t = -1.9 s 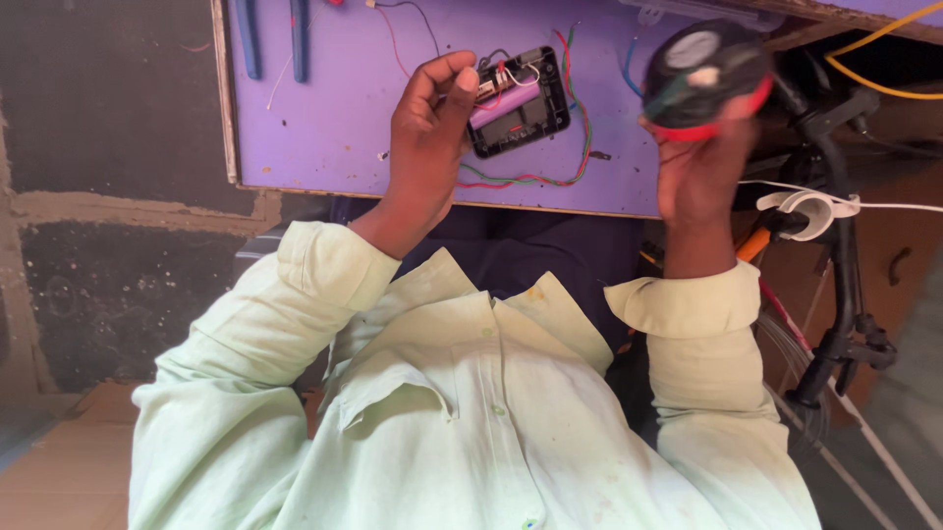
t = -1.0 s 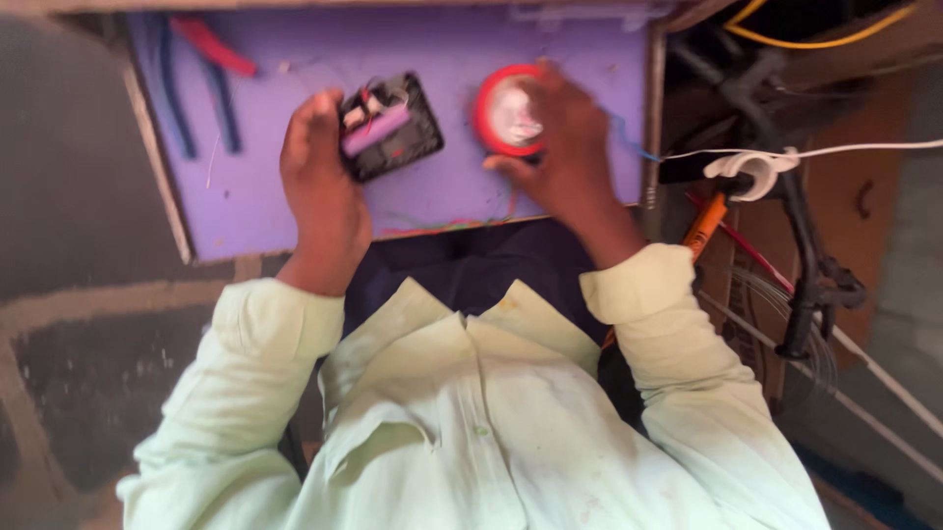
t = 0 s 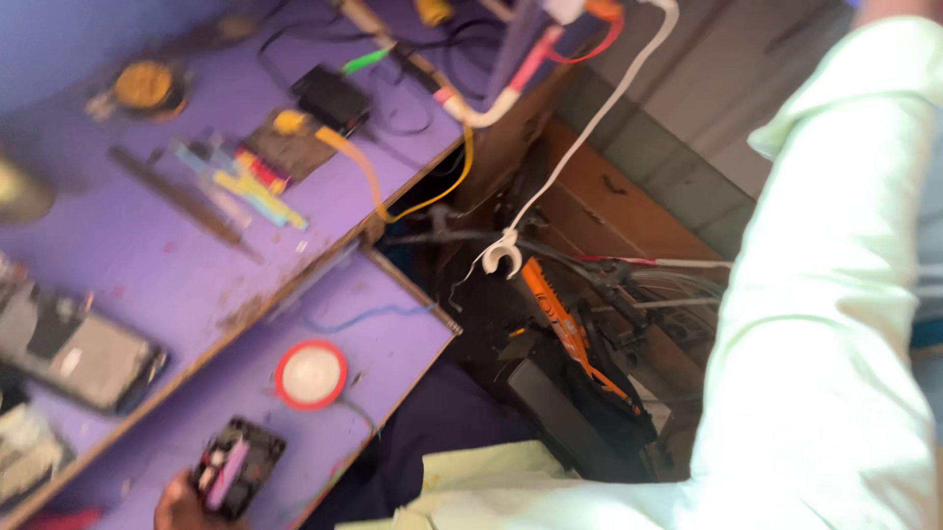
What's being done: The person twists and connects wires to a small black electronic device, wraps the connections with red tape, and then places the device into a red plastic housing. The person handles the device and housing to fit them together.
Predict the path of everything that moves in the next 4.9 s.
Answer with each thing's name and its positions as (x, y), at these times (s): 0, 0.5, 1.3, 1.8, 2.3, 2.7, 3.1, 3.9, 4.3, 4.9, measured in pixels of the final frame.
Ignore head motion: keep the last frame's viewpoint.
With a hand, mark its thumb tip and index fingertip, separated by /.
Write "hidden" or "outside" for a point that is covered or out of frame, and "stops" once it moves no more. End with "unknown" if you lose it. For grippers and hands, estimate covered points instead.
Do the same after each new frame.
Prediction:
black headlamp battery case: (236, 468) (281, 333) (234, 375) (246, 376) (267, 387) (289, 379) (286, 380) (301, 383) stops
red rectangular cover: hidden hidden (315, 333) (329, 314) (320, 339) (308, 383) (310, 388) (323, 384) stops
left hand: (185, 454)/(198, 440) (220, 345)/(232, 328) (176, 401)/(186, 384) (185, 396)/(198, 381) (220, 390)/(230, 373) (240, 387)/(256, 367) (231, 394)/(252, 375) (270, 395)/(266, 375) (269, 393)/(264, 377) (268, 393)/(264, 383)
right hand: (681, 46)/(685, 33) (544, 213)/(537, 210) (349, 334)/(318, 340) (345, 329)/(356, 277) (340, 374)/(335, 291) (347, 412)/(311, 336) (348, 415)/(307, 343) (365, 408)/(317, 341) stops

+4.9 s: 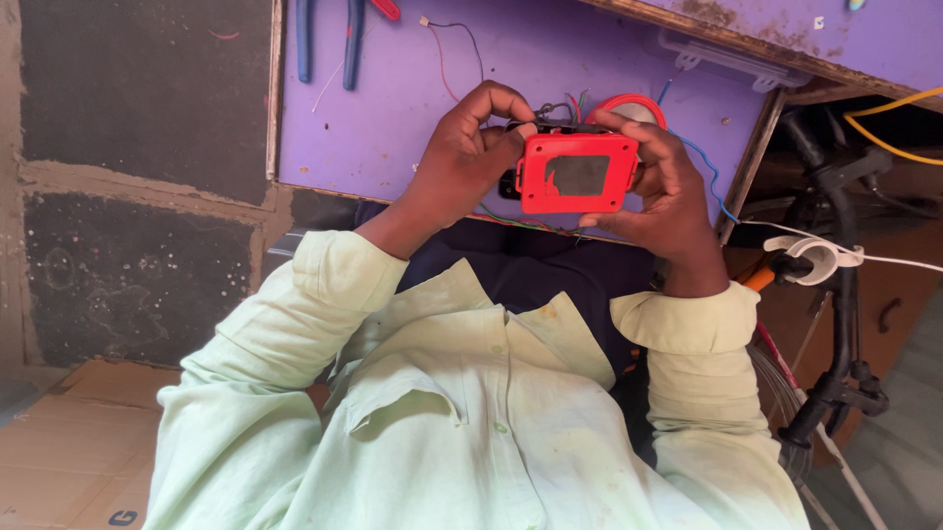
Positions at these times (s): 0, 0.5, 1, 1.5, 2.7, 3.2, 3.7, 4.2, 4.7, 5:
black headlamp battery case: (553, 153) (553, 151) (559, 165) (555, 181) (554, 172) (563, 157) (560, 158) (558, 190) (542, 158) (543, 160)
red rectangular cover: (578, 174) (573, 174) (569, 185) (561, 201) (563, 181) (568, 161) (564, 159) (565, 189) (717, 178) (697, 171)
left hand: (528, 131)/(529, 117) (524, 132)/(528, 121) (521, 142)/(520, 133) (523, 150)/(523, 149) (511, 111)/(522, 134) (535, 134)/(541, 122) (524, 119)/(539, 119) (514, 108)/(567, 147) (501, 103)/(540, 116) (522, 142)/(540, 115)
right hand: (585, 228)/(626, 130) (580, 222)/(618, 137) (584, 222)/(608, 146) (582, 239)/(600, 161) (574, 233)/(597, 136) (577, 215)/(606, 121) (577, 216)/(610, 122) (586, 247)/(616, 142) (769, 166)/(715, 139) (763, 144)/(717, 130)

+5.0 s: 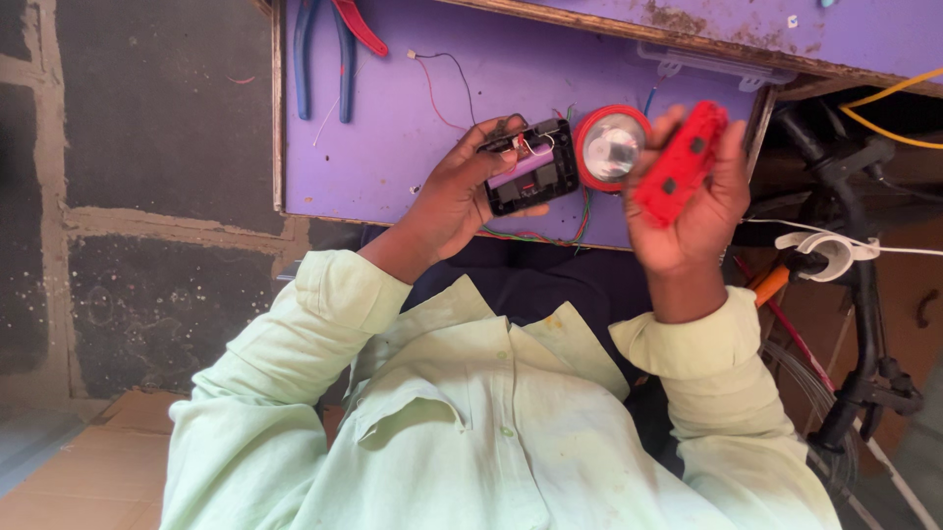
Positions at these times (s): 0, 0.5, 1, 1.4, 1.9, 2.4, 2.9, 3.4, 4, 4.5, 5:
black headlamp battery case: (528, 166) (528, 175) (547, 200) (545, 201) (546, 198) (560, 181) (562, 188) (563, 194) (563, 196) (553, 183) (557, 180)
red rectangular cover: (681, 163) (569, 218) (553, 209) (550, 210) (549, 208) (565, 207) (564, 215) (563, 220) (565, 219) (546, 216) (554, 195)
left hand: (504, 150)/(521, 124) (504, 143)/(526, 129) (512, 152)/(539, 151) (500, 141)/(540, 156) (506, 147)/(547, 160) (553, 234)/(564, 147) (555, 236)/(567, 139) (555, 244)/(568, 152) (557, 239)/(565, 158) (545, 203)/(534, 143) (531, 187)/(524, 144)
right hand: (743, 131)/(695, 122) (519, 269)/(571, 178) (515, 261)/(529, 192) (513, 267)/(533, 204) (509, 264)/(528, 205) (550, 258)/(544, 208) (585, 226)/(595, 162) (594, 228)/(593, 171) (612, 219)/(590, 176) (580, 197)/(583, 170) (573, 181)/(581, 158)

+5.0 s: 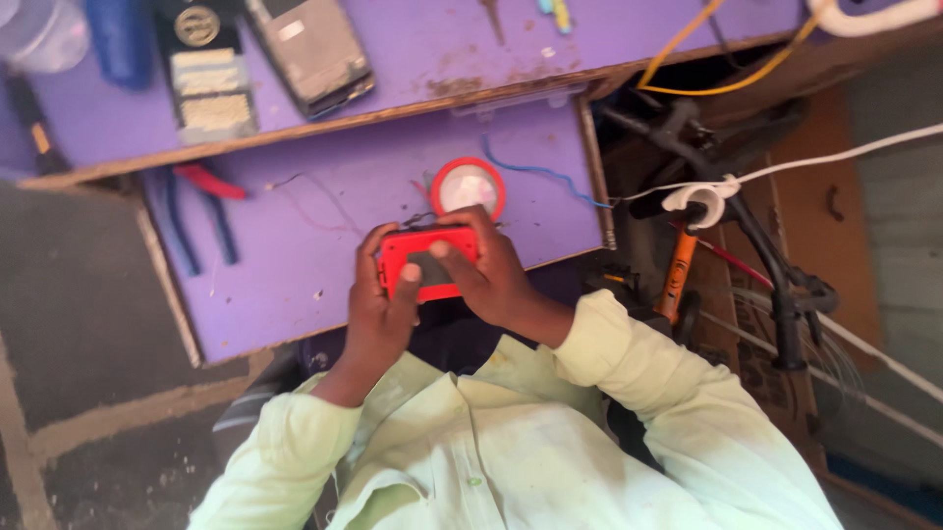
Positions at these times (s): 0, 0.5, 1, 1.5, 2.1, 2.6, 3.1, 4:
black headlamp battery case: (427, 250) (420, 264) (382, 225) (360, 209) (389, 224) (387, 220) (401, 231) (448, 284)
red rectangular cover: (430, 264) (421, 271) (381, 222) (380, 222) (407, 243) (404, 239) (413, 244) (453, 304)
round red and black lamp head: (467, 191) (467, 191) (467, 191) (465, 198) (478, 178) (501, 170) (499, 165) (442, 230)
left hand: (406, 266)/(390, 231) (379, 244)/(387, 250) (331, 230)/(361, 220) (374, 240)/(340, 216) (375, 264)/(382, 246) (378, 257)/(368, 235) (397, 271)/(404, 260) (418, 296)/(420, 278)
right hand: (436, 249)/(441, 225) (456, 251)/(442, 227) (503, 165)/(504, 164) (456, 220)/(471, 161) (460, 216)/(482, 142) (536, 176)/(478, 143) (541, 193)/(493, 162) (456, 317)/(445, 215)

